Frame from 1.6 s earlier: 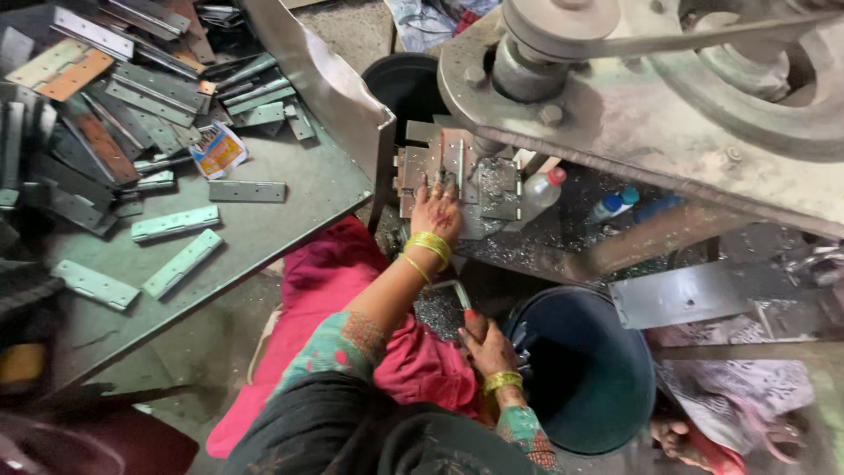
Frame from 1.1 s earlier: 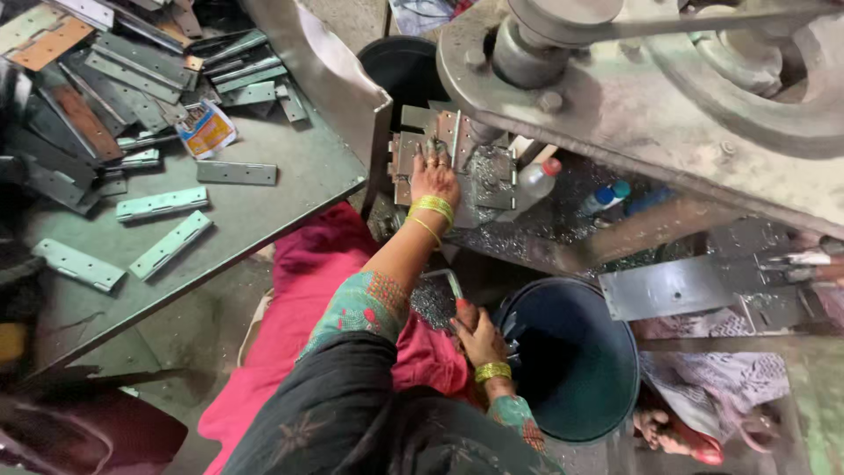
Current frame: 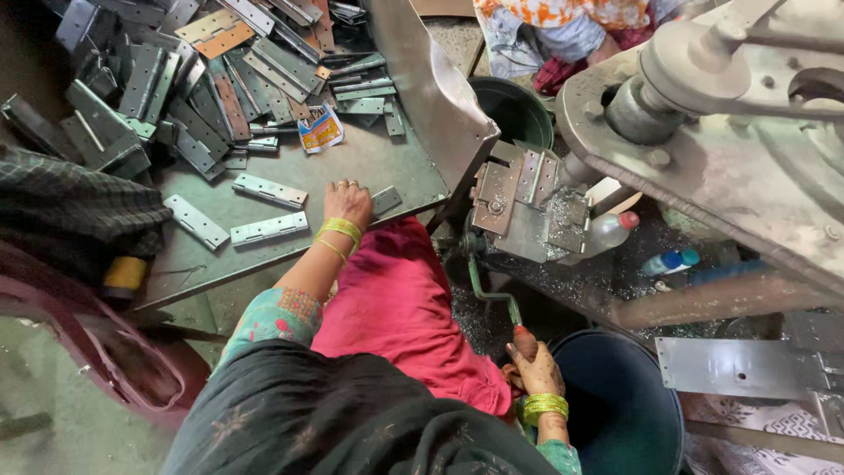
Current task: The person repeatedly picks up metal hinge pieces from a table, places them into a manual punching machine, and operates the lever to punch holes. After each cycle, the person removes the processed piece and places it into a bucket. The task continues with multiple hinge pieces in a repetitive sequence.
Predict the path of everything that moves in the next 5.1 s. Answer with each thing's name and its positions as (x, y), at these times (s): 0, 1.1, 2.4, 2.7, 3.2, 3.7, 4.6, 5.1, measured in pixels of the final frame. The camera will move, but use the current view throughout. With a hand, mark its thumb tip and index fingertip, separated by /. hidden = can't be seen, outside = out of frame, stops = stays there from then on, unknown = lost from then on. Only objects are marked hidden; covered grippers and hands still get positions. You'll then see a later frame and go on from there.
grey steel hinge: (378, 205) (487, 211) (503, 194) (515, 210) (499, 192) (487, 189) (494, 123) (526, 248)
left hand: (365, 201)/(363, 197) (469, 207)/(478, 197) (493, 235)/(505, 204) (488, 236)/(500, 207) (473, 235)/(495, 209) (474, 206)/(479, 195) (470, 167)/(490, 141) (517, 293)/(527, 256)

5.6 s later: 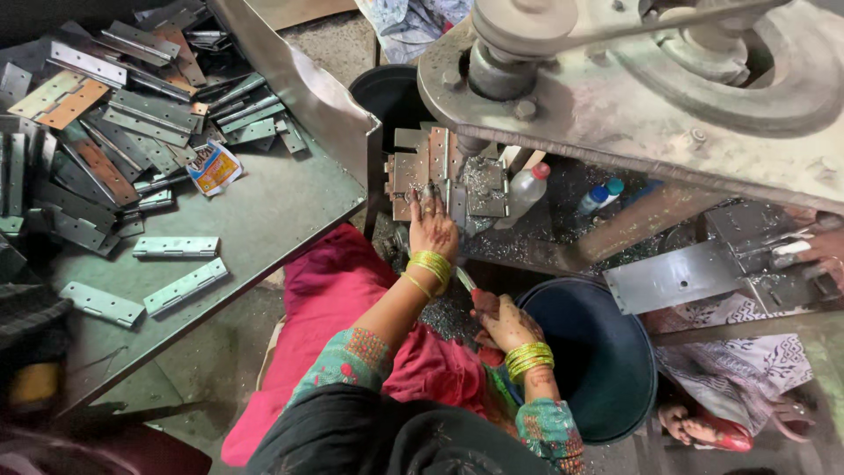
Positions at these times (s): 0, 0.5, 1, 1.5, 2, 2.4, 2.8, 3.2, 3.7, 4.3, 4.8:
crank lever with red handle: (483, 302) (477, 317) (480, 313) (483, 305) (483, 304) (481, 307) (480, 309) (485, 305) (485, 304) (476, 320) (475, 320)
grey steel hinge: (450, 206) (450, 196) (447, 178) (448, 160) (444, 155) (447, 185) (450, 217) (450, 196) (446, 184) (447, 176) (449, 160)
left hand: (445, 218)/(437, 197) (444, 222)/(440, 213) (449, 211)/(442, 208) (443, 195)/(438, 188) (439, 207)/(439, 190) (470, 225)/(477, 213) (446, 243)/(441, 232) (449, 219)/(446, 209) (447, 220)/(439, 225) (450, 222)/(442, 222) (448, 201)/(445, 191)
right hand: (481, 310)/(484, 299) (463, 321)/(483, 313) (467, 323)/(491, 312) (472, 320)/(489, 318) (472, 319)/(496, 310) (465, 326)/(490, 306) (468, 328)/(498, 299) (473, 322)/(498, 308) (474, 324)/(498, 313) (464, 330)/(490, 315) (460, 327)/(488, 313)

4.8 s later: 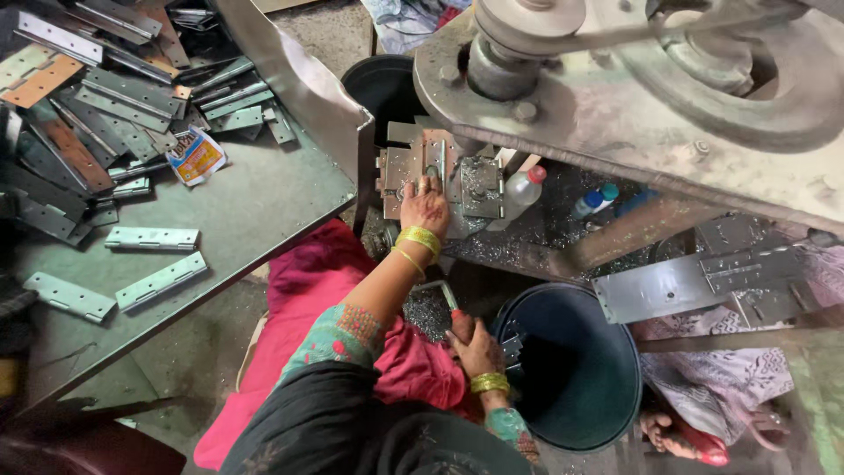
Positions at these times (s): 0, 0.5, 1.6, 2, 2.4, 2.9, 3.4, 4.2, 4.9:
crank lever with red handle: (462, 323) (465, 321) (478, 313) (480, 314) (475, 328) (468, 352) (465, 322) stops
shiny silver hinge: (161, 281) (161, 281) (169, 277) (215, 255) (369, 220) (456, 298) (438, 215) (440, 195) (440, 178)
left hand: (439, 201)/(436, 190) (435, 181)/(431, 171) (237, 261)/(227, 242) (207, 267)/(203, 254) (367, 248)/(360, 216) (440, 287)/(446, 266) (432, 244)/(431, 212) (436, 230)/(434, 224) (437, 211)/(433, 210)
right hand: (446, 330)/(474, 316) (448, 336)/(478, 322) (462, 325)/(487, 316) (465, 329)/(491, 318) (440, 307)/(459, 274) (466, 319)/(469, 293) (453, 344)/(477, 324) (452, 336)/(477, 317) (461, 329)/(477, 314)

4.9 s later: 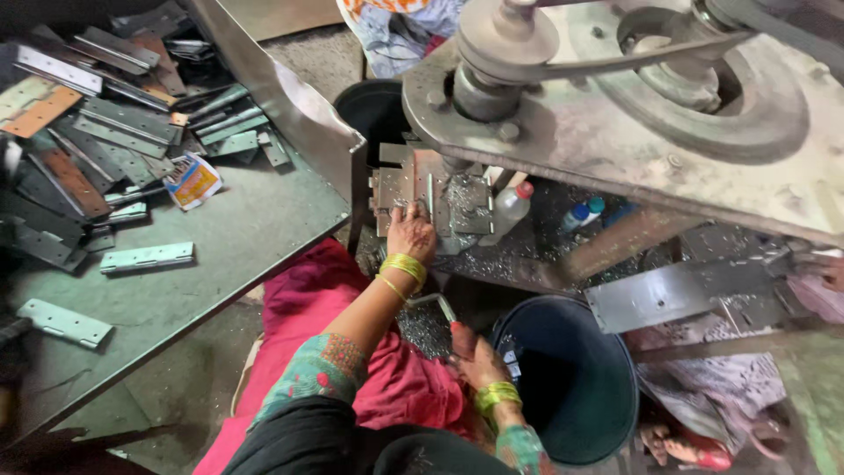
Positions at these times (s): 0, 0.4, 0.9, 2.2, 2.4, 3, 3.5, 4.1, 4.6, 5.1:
crank lever with red handle: (462, 338) (460, 338) (463, 337) (462, 331) (466, 321) (468, 330) (459, 339) (466, 332) stops
shiny silver hinge: (430, 197) (432, 183) (430, 167) (435, 230) (434, 217) (432, 193) (431, 190) (434, 180) (432, 167) (432, 169)
left hand: (428, 228)/(424, 227) (429, 211)/(424, 201) (426, 192)/(421, 174) (435, 251)/(430, 239) (435, 258)/(425, 243) (431, 229)/(426, 228) (432, 225)/(426, 232) (430, 221)/(427, 206) (429, 201)/(425, 191) (369, 226)/(369, 210)

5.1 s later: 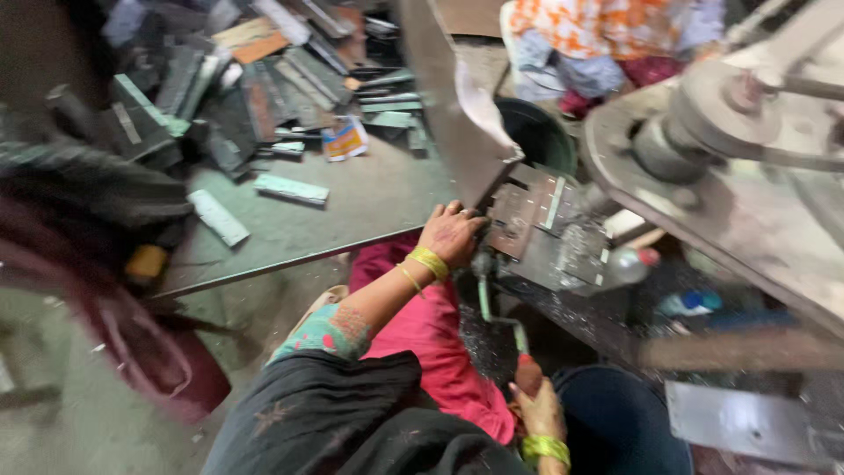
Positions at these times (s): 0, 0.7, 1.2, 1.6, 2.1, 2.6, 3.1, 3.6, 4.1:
shiny silver hinge: (291, 190) (368, 200) (529, 321) (538, 264) (545, 249) (548, 226) (553, 210) (556, 200) hidden
left hand: (476, 235)/(481, 221) (362, 214)/(364, 195) (511, 319)/(516, 313) (526, 278)/(521, 270) (528, 268)/(532, 255) (539, 253)/(537, 240) (540, 244)/(542, 236) (545, 227)/(539, 222) (566, 271)/(578, 259)
right hand: (511, 383)/(532, 379) (470, 325)/(490, 299) (521, 353)/(528, 335) (509, 367)/(553, 351) (494, 382)/(526, 370) (500, 383)/(531, 370) stops

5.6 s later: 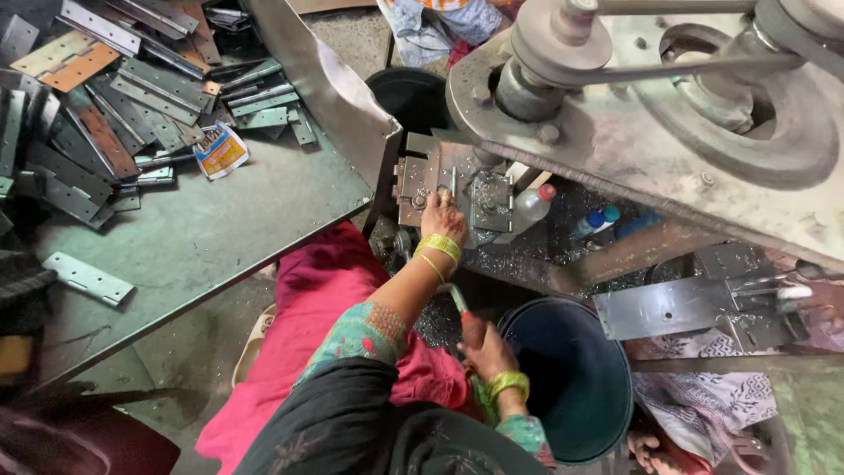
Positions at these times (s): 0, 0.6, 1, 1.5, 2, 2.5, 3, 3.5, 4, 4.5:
shiny silver hinge: (454, 185) (456, 176) (456, 160) stops
shiny silver hinge: (88, 278) (88, 278) (88, 278) (82, 268) (225, 227) (425, 260) (468, 268) (457, 236) (456, 219) (457, 207)
left hand: (452, 222)/(445, 225) (453, 215)/(452, 200) (456, 189)/(453, 174) (138, 255)/(109, 248) (228, 248)/(219, 234) (417, 256)/(420, 228) (462, 268)/(464, 262) (441, 223)/(436, 211) (449, 244)/(445, 224) (448, 241)/(444, 238)
right hand: (457, 345)/(487, 319) (450, 346)/(475, 325) (449, 348)/(473, 331) (458, 341)/(486, 323) (462, 336)/(490, 309) (420, 299)/(442, 256) (472, 288)/(464, 271) (495, 287)/(502, 273) (475, 338)/(492, 317) (461, 349)/(485, 337)

